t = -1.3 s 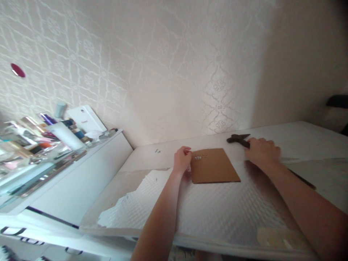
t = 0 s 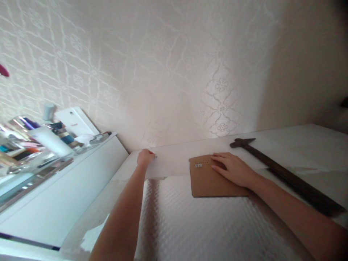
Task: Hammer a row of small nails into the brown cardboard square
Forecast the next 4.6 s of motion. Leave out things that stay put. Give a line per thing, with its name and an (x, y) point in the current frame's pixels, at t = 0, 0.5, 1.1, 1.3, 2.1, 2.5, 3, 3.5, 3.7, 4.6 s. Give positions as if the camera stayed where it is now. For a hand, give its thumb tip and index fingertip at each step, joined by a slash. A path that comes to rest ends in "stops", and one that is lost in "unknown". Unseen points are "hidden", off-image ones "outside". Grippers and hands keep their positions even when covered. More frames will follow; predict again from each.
dark wooden-handled hammer: (276, 168) (276, 168) (276, 168) (276, 168) (276, 168) (276, 168) (276, 168) (276, 168) (277, 166) (266, 154)
small silver nail: (153, 154) (155, 150) (206, 154) (198, 156) (203, 163) stops
left hand: (154, 156)/(153, 155) (155, 151)/(154, 151) (205, 153)/(205, 152) (198, 156)/(199, 156) (204, 162)/(205, 162) (204, 163)/(205, 163) (204, 163)/(205, 164) (204, 165)/(205, 164) (203, 166)/(205, 163) (202, 167)/(202, 158)
right hand: (213, 166)/(210, 159) (213, 165)/(209, 159) (212, 165)/(209, 159) (213, 165)/(210, 159) (214, 165)/(211, 159) (214, 165)/(211, 159) (214, 165)/(211, 158) (221, 157)/(220, 152) (237, 151)/(236, 146) (244, 148)/(238, 141)

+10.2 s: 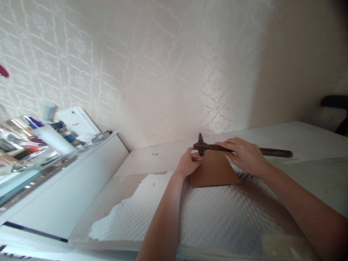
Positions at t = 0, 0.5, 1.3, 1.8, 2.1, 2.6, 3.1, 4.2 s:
dark wooden-handled hammer: (243, 149) (242, 151) (241, 150) (241, 150) (241, 150) (240, 150) (242, 150) (263, 157)
left hand: (202, 164)/(199, 151) (201, 164)/(199, 151) (200, 161)/(199, 152) (200, 161)/(199, 152) (200, 162)/(199, 152) (200, 165)/(199, 152) (200, 164)/(198, 150) (188, 155)/(190, 149)
right hand: (228, 150)/(216, 146) (229, 151)/(215, 147) (228, 150)/(215, 146) (228, 150)/(215, 147) (228, 150)/(215, 146) (228, 151)/(215, 146) (228, 150)/(216, 146) (241, 147)/(240, 143)

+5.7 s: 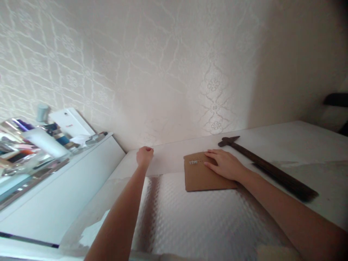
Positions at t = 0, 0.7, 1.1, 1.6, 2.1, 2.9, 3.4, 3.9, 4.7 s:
dark wooden-handled hammer: (261, 161) (261, 161) (261, 161) (261, 161) (261, 161) (263, 159) (260, 153) (237, 150) (238, 149)
small silver nail: (153, 151) (196, 153) (196, 155) (197, 157) (200, 160) stops
left hand: (153, 151)/(153, 151) (195, 153)/(196, 153) (196, 155)/(198, 156) (198, 159)/(200, 158) (199, 160)/(200, 160) (200, 161)/(201, 161) (198, 163)/(200, 161) (198, 164)/(197, 155) (199, 163)/(198, 154)
right hand: (205, 162)/(205, 155) (206, 162)/(204, 155) (206, 162)/(205, 155) (206, 162)/(205, 155) (206, 163)/(205, 155) (242, 151)/(245, 146) (238, 145)/(235, 139) (222, 151)/(211, 146) (222, 151)/(210, 146)

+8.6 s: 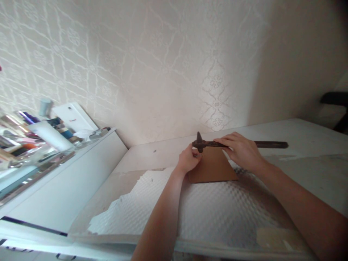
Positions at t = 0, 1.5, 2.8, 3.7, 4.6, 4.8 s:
left hand: (199, 158)/(198, 150) (198, 160)/(199, 150) (202, 170)/(195, 152) stops

